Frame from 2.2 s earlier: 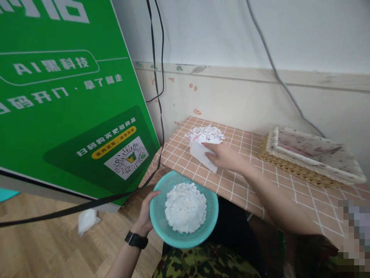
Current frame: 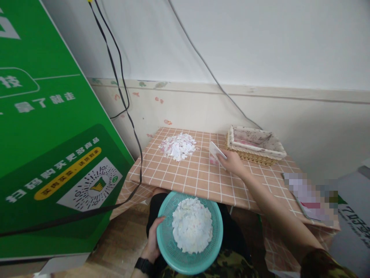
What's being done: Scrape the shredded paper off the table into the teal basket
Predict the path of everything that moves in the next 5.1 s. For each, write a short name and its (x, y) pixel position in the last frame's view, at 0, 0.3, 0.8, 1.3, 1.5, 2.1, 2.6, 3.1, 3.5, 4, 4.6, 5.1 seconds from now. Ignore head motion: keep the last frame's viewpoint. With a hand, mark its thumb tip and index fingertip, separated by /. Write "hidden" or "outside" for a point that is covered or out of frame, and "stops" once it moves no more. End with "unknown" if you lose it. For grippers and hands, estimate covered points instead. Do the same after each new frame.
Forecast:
white plastic scraper: (217, 153) (216, 153) (189, 149) (191, 150) (190, 153) (194, 150) (192, 153) (197, 150) (197, 152) (196, 154) (198, 152) (205, 154)
right hand: (219, 155)/(216, 151) (218, 155)/(217, 158) (192, 148)/(193, 148) (191, 147)/(195, 149) (191, 149)/(194, 151) (193, 148)/(197, 150) (192, 150)/(195, 151) (196, 147)/(200, 149) (195, 149)/(200, 151) (197, 150)/(200, 152) (197, 150)/(200, 151) (203, 151)/(205, 151)

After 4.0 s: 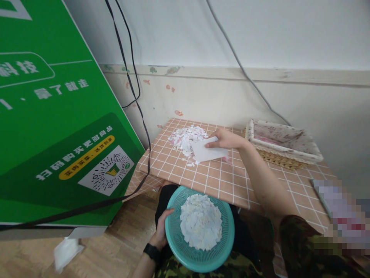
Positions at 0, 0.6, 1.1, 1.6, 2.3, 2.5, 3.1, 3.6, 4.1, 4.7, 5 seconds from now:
white plastic scraper: (208, 150) (211, 147) (218, 150) (224, 148) (219, 146) (220, 147) (219, 147) (222, 147) (219, 148) (216, 174) (208, 159)
right hand: (210, 146)/(213, 147) (210, 145)/(213, 147) (217, 147)/(219, 147) (221, 145)/(224, 145) (218, 143)/(221, 144) (218, 144)/(220, 145) (216, 144)/(220, 144) (217, 143)/(222, 144) (220, 147)/(224, 149) (223, 179)/(216, 174) (213, 161)/(210, 161)

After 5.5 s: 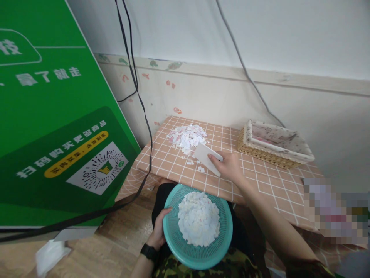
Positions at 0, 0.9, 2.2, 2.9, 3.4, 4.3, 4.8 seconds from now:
teal plastic basket: (198, 225) (197, 226) (187, 223) (185, 222) (181, 221) stops
white plastic scraper: (208, 159) (208, 156) (200, 166) (203, 187) (197, 178) (192, 155) (193, 167)
left hand: (172, 208)/(176, 210) (172, 208)/(176, 211) (161, 205)/(164, 206) (159, 204)/(161, 203) (155, 203)/(157, 203) stops
right hand: (212, 155)/(213, 160) (210, 151)/(212, 157) (205, 168)/(202, 170) (212, 190)/(204, 186) (202, 181)/(197, 180) (196, 156)/(199, 161) (198, 167)/(200, 171)

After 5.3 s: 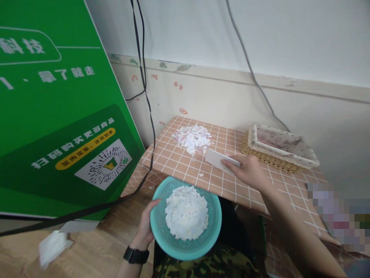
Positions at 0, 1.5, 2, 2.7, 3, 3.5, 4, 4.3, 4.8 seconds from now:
teal plastic basket: (186, 219) (189, 220) (190, 220) (190, 221) (195, 224) stops
white plastic scraper: (221, 162) (218, 167) (216, 184) (211, 156) (208, 156) (206, 153) (201, 151) (201, 153) (202, 150)
left hand: (161, 201)/(164, 202) (165, 202)/(168, 202) (165, 201)/(166, 201) (165, 201)/(168, 202) (170, 204)/(173, 206) (171, 205)/(176, 207) stops
right hand: (226, 161)/(224, 164) (223, 167)/(221, 170) (221, 188)/(213, 183) (216, 156)/(214, 158) (211, 153)/(213, 159) (209, 149)/(211, 153) (203, 148)/(207, 154) (203, 150)/(206, 155) (206, 147)/(210, 154)

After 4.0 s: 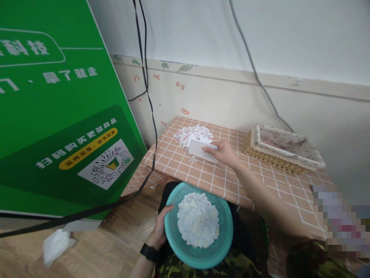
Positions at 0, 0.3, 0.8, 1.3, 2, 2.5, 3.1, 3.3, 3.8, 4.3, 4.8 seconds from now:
teal plastic basket: (199, 225) (198, 225) (198, 225) (198, 225) (198, 225) (198, 225) (191, 222) (194, 224) (198, 226) stops
white plastic scraper: (203, 151) (203, 154) (205, 151) (210, 151) (208, 156) (208, 160) (210, 168) (184, 176) (181, 156) (195, 159) (204, 154)
left hand: (173, 206)/(177, 208) (173, 206)/(178, 208) (173, 206)/(178, 208) (173, 206)/(178, 208) (173, 206)/(177, 208) (173, 206)/(178, 208) (166, 206)/(169, 207) (170, 206)/(172, 207) (174, 206)/(179, 208) stops
right hand: (205, 148)/(209, 154) (205, 151)/(208, 156) (208, 148)/(213, 155) (212, 149)/(219, 157) (212, 153)/(214, 159) (211, 157)/(216, 165) (214, 171)/(211, 171) (193, 188)/(187, 178) (185, 165)/(183, 160) (199, 162)/(197, 165) (208, 155)/(207, 158)

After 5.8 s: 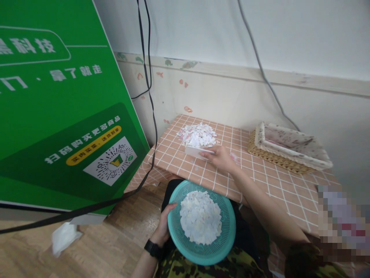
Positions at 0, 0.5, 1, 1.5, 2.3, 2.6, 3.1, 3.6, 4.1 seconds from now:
white plastic scraper: (199, 154) (176, 163) (199, 167) (223, 160) (228, 151) (229, 152) (224, 154) (226, 154) (215, 155)
right hand: (203, 152)/(202, 157) (183, 173)/(177, 163) (206, 180)/(198, 168) (229, 170)/(223, 159) (231, 149)/(228, 150) (231, 147)/(229, 151) (228, 153)/(225, 154) (229, 154)/(225, 154) (219, 154)/(215, 153)

